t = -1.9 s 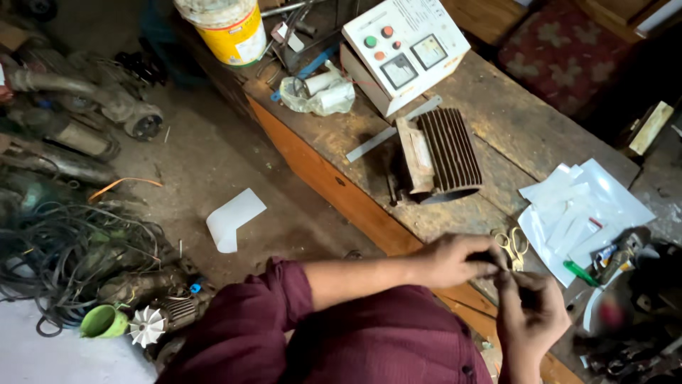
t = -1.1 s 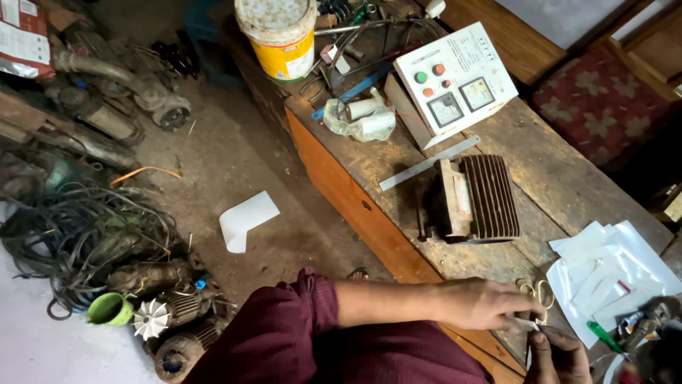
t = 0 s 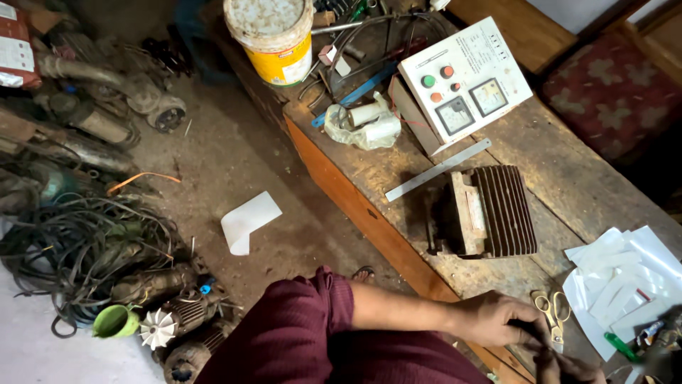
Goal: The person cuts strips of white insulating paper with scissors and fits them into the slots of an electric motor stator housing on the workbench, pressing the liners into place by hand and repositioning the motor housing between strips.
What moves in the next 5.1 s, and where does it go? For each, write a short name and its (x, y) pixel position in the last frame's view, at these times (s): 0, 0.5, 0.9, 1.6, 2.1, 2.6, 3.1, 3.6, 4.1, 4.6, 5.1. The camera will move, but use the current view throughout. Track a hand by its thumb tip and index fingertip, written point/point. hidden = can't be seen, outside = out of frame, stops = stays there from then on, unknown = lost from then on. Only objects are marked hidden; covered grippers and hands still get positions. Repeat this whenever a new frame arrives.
gold-handled scissors: (555, 324) (555, 324) (555, 324) (547, 291) (546, 296) (569, 304) (607, 323) (608, 326) (561, 309) (544, 300) (553, 302)
white insulating paper strip: (531, 341) (528, 344) (552, 350) (512, 263) (515, 267) (521, 260) (553, 320) (563, 324) (517, 255) stops
left hand: (534, 346)/(540, 340) (544, 342)/(542, 328) (576, 334)/(576, 327) (517, 304)/(523, 298) (519, 308)/(526, 293) (537, 307)/(542, 305) (554, 357)/(556, 344) (595, 310)/(580, 305) (539, 303)/(532, 297) (518, 305)/(522, 293) (526, 307)/(521, 302)
right hand: (545, 349)/(545, 351) (554, 353)/(553, 354) (566, 338)/(567, 340) (533, 308)/(542, 305) (532, 307)/(539, 310) (557, 301)/(554, 311) (564, 318)/(566, 321) (597, 302)/(592, 304) (543, 300)/(563, 311) (531, 298)/(552, 301) (537, 301)/(550, 299)

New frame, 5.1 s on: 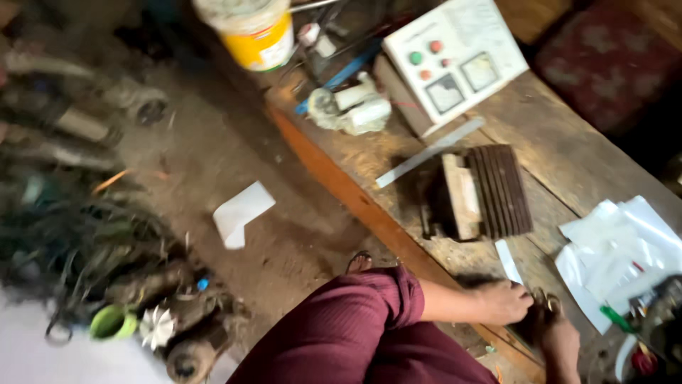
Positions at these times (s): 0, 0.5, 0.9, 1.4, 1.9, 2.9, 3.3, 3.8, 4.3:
finned brown motor stator housing: (481, 193) (481, 193) (481, 193) (481, 237) (486, 242) (473, 250) (485, 256) (473, 244) (476, 247)
gold-handled scissors: (549, 306) (544, 340) stops
white insulating paper strip: (509, 265) (568, 349) (508, 343) (460, 260) hidden hidden hidden hidden hidden
left hand: (522, 314)/(517, 308) (572, 325)/(584, 321) (503, 325)/(504, 321) (486, 236)/(495, 214) (485, 242)/(499, 217) (475, 241)/(477, 218) (467, 266)/(481, 229) (453, 284)/(476, 233) (406, 209)/(408, 192)
right hand: (533, 301)/(547, 296) (552, 346)/(586, 341) (501, 345)/(524, 339) (462, 266)/(466, 262) (473, 261)/(480, 259) (469, 271)/(477, 273) (465, 270)/(474, 269) (475, 277)/(480, 271) (506, 280)/(507, 272)

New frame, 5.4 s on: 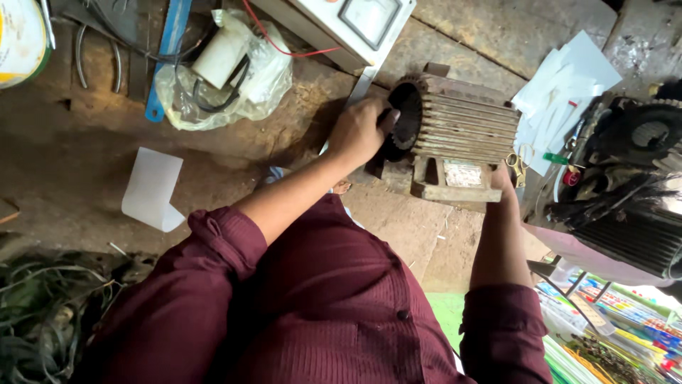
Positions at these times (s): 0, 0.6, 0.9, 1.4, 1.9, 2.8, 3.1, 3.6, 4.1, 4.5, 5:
finned brown motor stator housing: (456, 133) (453, 135) (482, 142) (512, 133) (510, 153) (478, 111) (495, 121) (516, 96) (509, 61) (511, 73) (463, 82)
white insulating paper strip: hidden hidden hidden hidden hidden hidden (558, 157) (538, 183) (514, 217) (517, 213) (503, 233)
left hand: (397, 113)/(385, 111) (385, 117)/(371, 85) (427, 172)/(430, 115) (548, 83)/(499, 85) (528, 152)/(485, 155) (598, 34)/(542, 43) (593, 40)/(545, 62) (628, 17)/(573, 21) (608, 76)/(584, 23) (573, 113)/(530, 96) (606, 64)/(561, 62)
right hand: (469, 141)/(475, 120) (450, 178)/(451, 160) (478, 190)/(469, 176) (543, 148)/(555, 140) (547, 146)/(557, 140) (555, 154)/(564, 143) (540, 171)/(543, 176) (529, 194)/(530, 190) (509, 228)/(505, 223) (514, 226)/(513, 221) (502, 248)/(501, 243)

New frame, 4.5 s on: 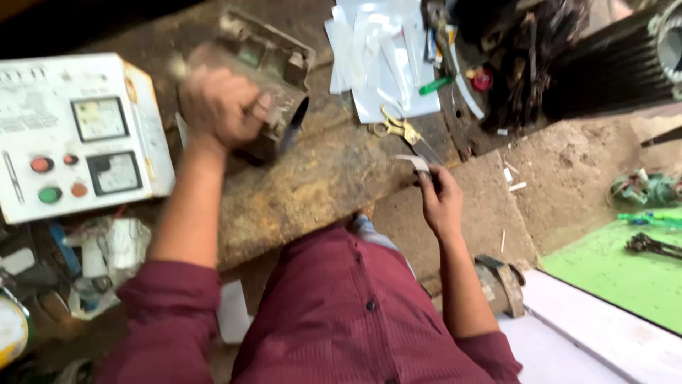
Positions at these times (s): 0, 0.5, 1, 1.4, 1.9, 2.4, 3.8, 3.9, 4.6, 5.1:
finned brown motor stator housing: (254, 91) (252, 117) (260, 155) (259, 138) stops
white insulating paper strip: (416, 162) (435, 184) (469, 167) (453, 194) (404, 217) (393, 213) (351, 223) (361, 228) (365, 229) (365, 249)
left hand: (272, 94)/(249, 106) (280, 26)/(265, 52) (306, 94)/(277, 122) (360, 106)/(340, 93) (399, 214)/(388, 200) (375, 212)/(376, 204) (350, 228)/(334, 212) (349, 237)/(340, 216) (356, 224)/(358, 214) (364, 224)/(363, 214)
right hand: (422, 176)/(422, 170) (445, 198)/(443, 193) (479, 180)/(480, 175) (478, 197)/(479, 182) (417, 195)/(415, 186) (413, 237)/(412, 222) (396, 224)/(394, 210) (401, 221)/(400, 205) (380, 250)/(384, 237) (382, 222)/(385, 217)

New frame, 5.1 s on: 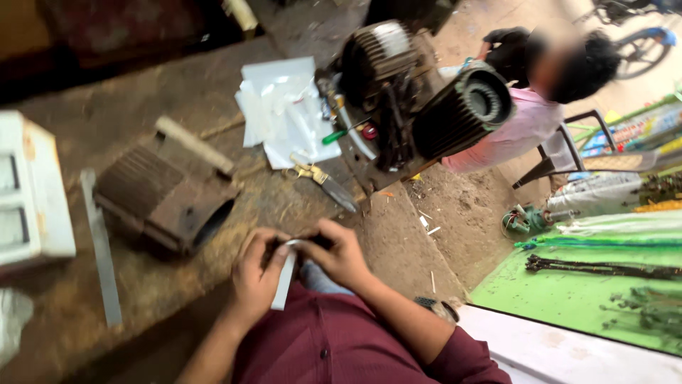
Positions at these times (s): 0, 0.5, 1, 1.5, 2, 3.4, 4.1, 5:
gold-handled scissors: (319, 178) (319, 178) (319, 188) (318, 204) (335, 204) (314, 198) (320, 178) (323, 181)
white insulating paper strip: (286, 272) (307, 220) (264, 210) (266, 208) (261, 202) (264, 200) hidden (322, 199)
left hand: (282, 247)/(280, 239) (297, 220)/(294, 210) (295, 230)/(291, 211) (297, 231)/(294, 210) (300, 218)/(307, 208) (293, 225)/(292, 205) (295, 193)/(299, 184) (146, 154)/(118, 141)
right hand: (299, 245)/(301, 240) (309, 219)/(309, 212) (308, 194)/(308, 185) (306, 210)/(303, 202) (306, 198)/(311, 209) (299, 202)/(302, 195) (314, 183)/(316, 163) (324, 205)/(324, 195)

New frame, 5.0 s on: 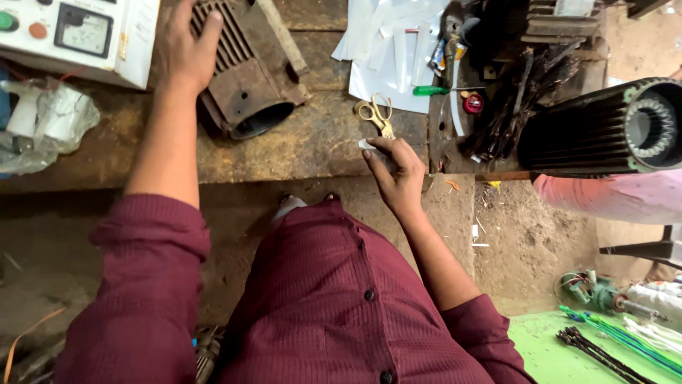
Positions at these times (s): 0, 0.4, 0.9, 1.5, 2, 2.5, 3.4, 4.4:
finned brown motor stator housing: (243, 66) (243, 94) (250, 96) (252, 100) (252, 101) (252, 101) (273, 96) (302, 93)
white insulating paper strip: (369, 146) (314, 127) (298, 122) (283, 117) (290, 115) hidden hidden hidden
left hand: (218, 10)/outside (194, 56)/(164, 46) (195, 51)/(169, 49) (194, 57)/(178, 64) unknown
right hand: (368, 153)/(373, 143) (314, 132)/(317, 121) (285, 121)/(285, 110) (287, 126)/(293, 108) (294, 128)/(297, 116) (285, 124)/(286, 112) (308, 113)/(303, 108) (309, 109)/(308, 104)

